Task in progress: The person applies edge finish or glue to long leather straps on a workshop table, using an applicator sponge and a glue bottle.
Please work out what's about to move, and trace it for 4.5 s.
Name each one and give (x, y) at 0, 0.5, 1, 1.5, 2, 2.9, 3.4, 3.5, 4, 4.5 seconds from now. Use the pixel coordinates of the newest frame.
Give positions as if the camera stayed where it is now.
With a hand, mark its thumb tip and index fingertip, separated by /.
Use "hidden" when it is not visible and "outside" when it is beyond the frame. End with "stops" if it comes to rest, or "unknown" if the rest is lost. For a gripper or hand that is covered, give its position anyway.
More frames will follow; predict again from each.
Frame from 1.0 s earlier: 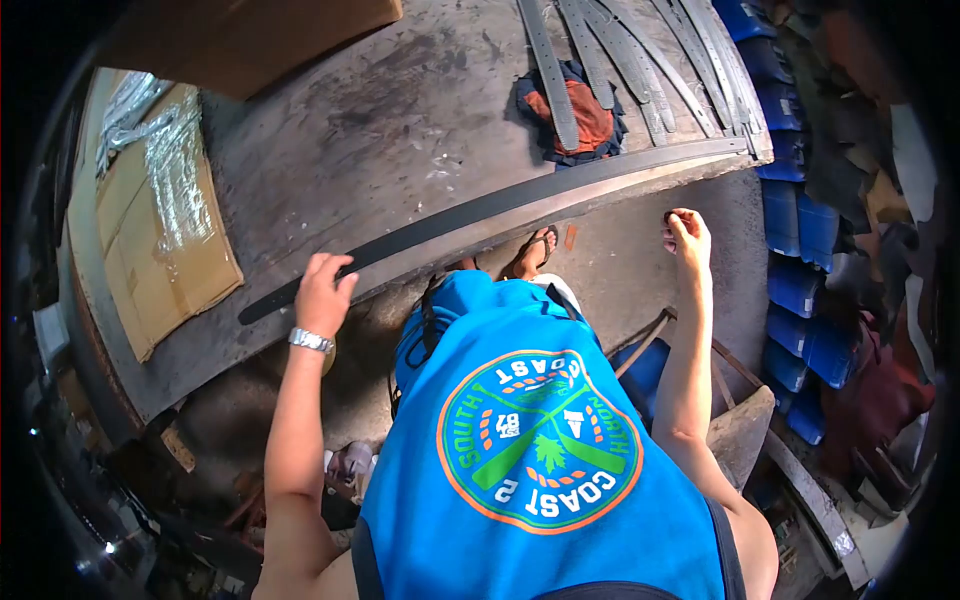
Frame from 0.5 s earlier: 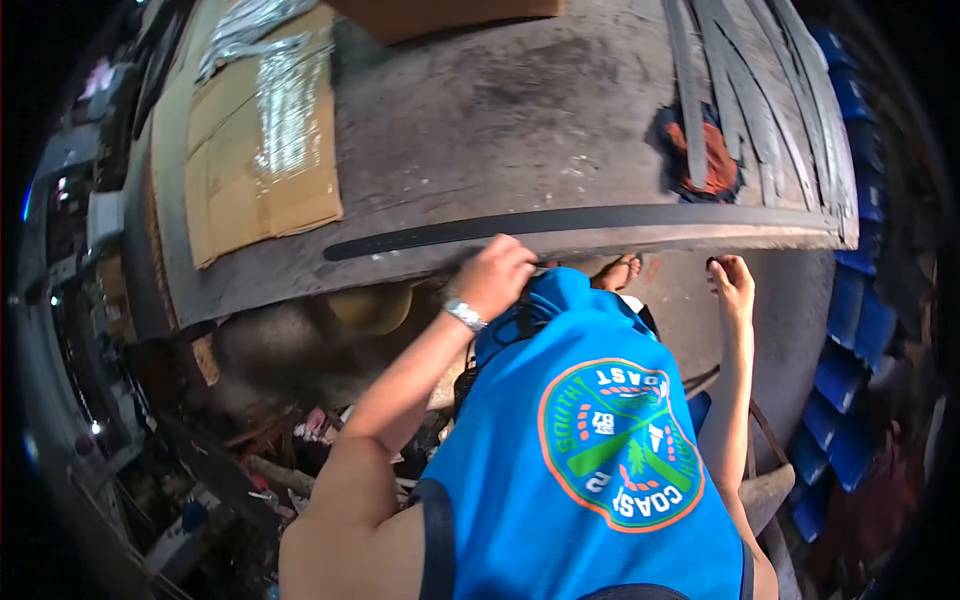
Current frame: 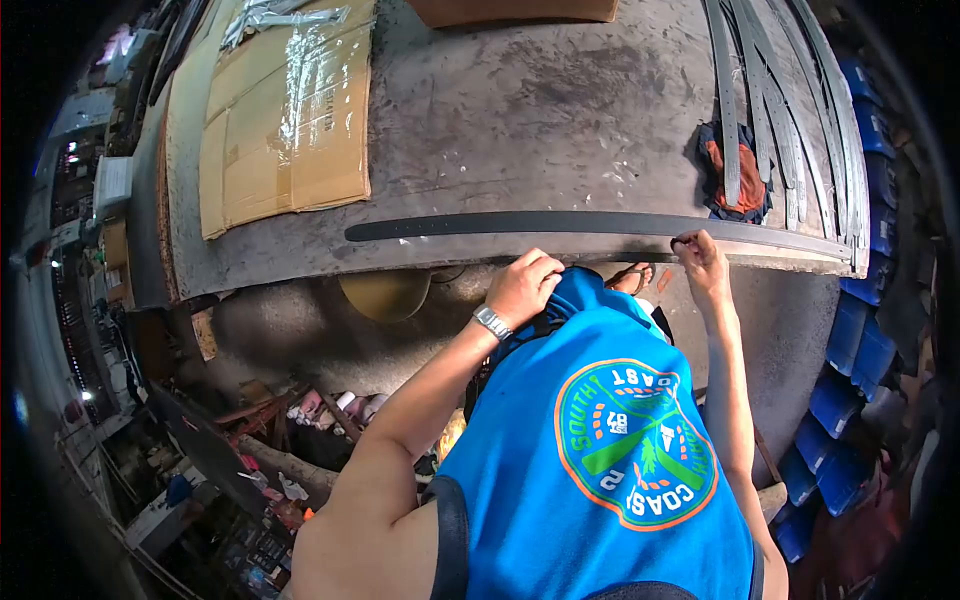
long black leather strap: (585, 222) (588, 222) (666, 231) (667, 232) (711, 228) (878, 168) (879, 170) (869, 180) (800, 183) (836, 244)
small dark applicator sponge: (677, 244) (679, 268) (680, 270) (687, 276) (686, 295) (842, 367) (851, 379) (841, 375) hidden hidden
left hand: (559, 277)/(560, 269) (457, 235)/(454, 209) (588, 253)/(600, 249) (596, 256)/(608, 249) (683, 248)/(687, 252) (914, 243)/(906, 201) (906, 227)/(899, 189) (898, 228)/(895, 203) (825, 228)/(822, 224) (851, 343)/(857, 316)
right hand: (678, 247)/(683, 243) (680, 269)/(682, 268) (676, 271)/(675, 265) (683, 273)/(680, 271) (684, 294)/(677, 290) (828, 363)/(829, 356) (840, 372)/(841, 364) (830, 368)/(832, 360) (709, 373)/(711, 367) (651, 437)/(652, 438)

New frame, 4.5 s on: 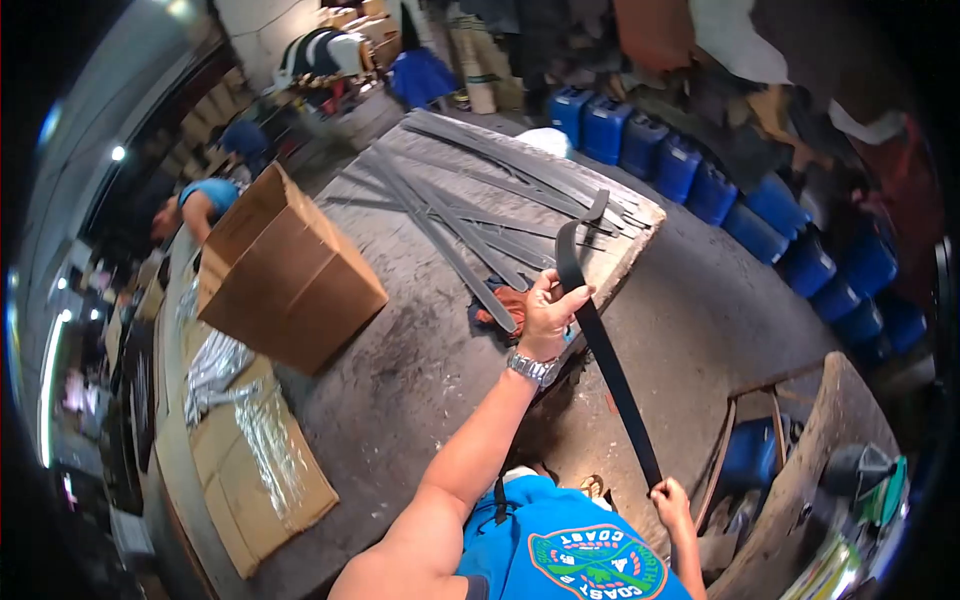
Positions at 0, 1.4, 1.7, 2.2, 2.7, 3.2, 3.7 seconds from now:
small black cup: hidden (804, 510) (804, 510) (803, 511) (865, 507) (898, 468) hidden
left hand: (583, 290)/(572, 276) (605, 378)/(609, 374) (692, 443)/(696, 441) (725, 451)/(729, 449) (751, 453)/(755, 451) (740, 454)/(744, 452) (727, 452)/(731, 448)
right hand: (653, 495)/(657, 495) (752, 548)/(750, 551) (795, 552)/(796, 556) (800, 516)/(811, 516) (862, 513)/(872, 511) (896, 480)/(904, 469) (892, 473)/(895, 466)

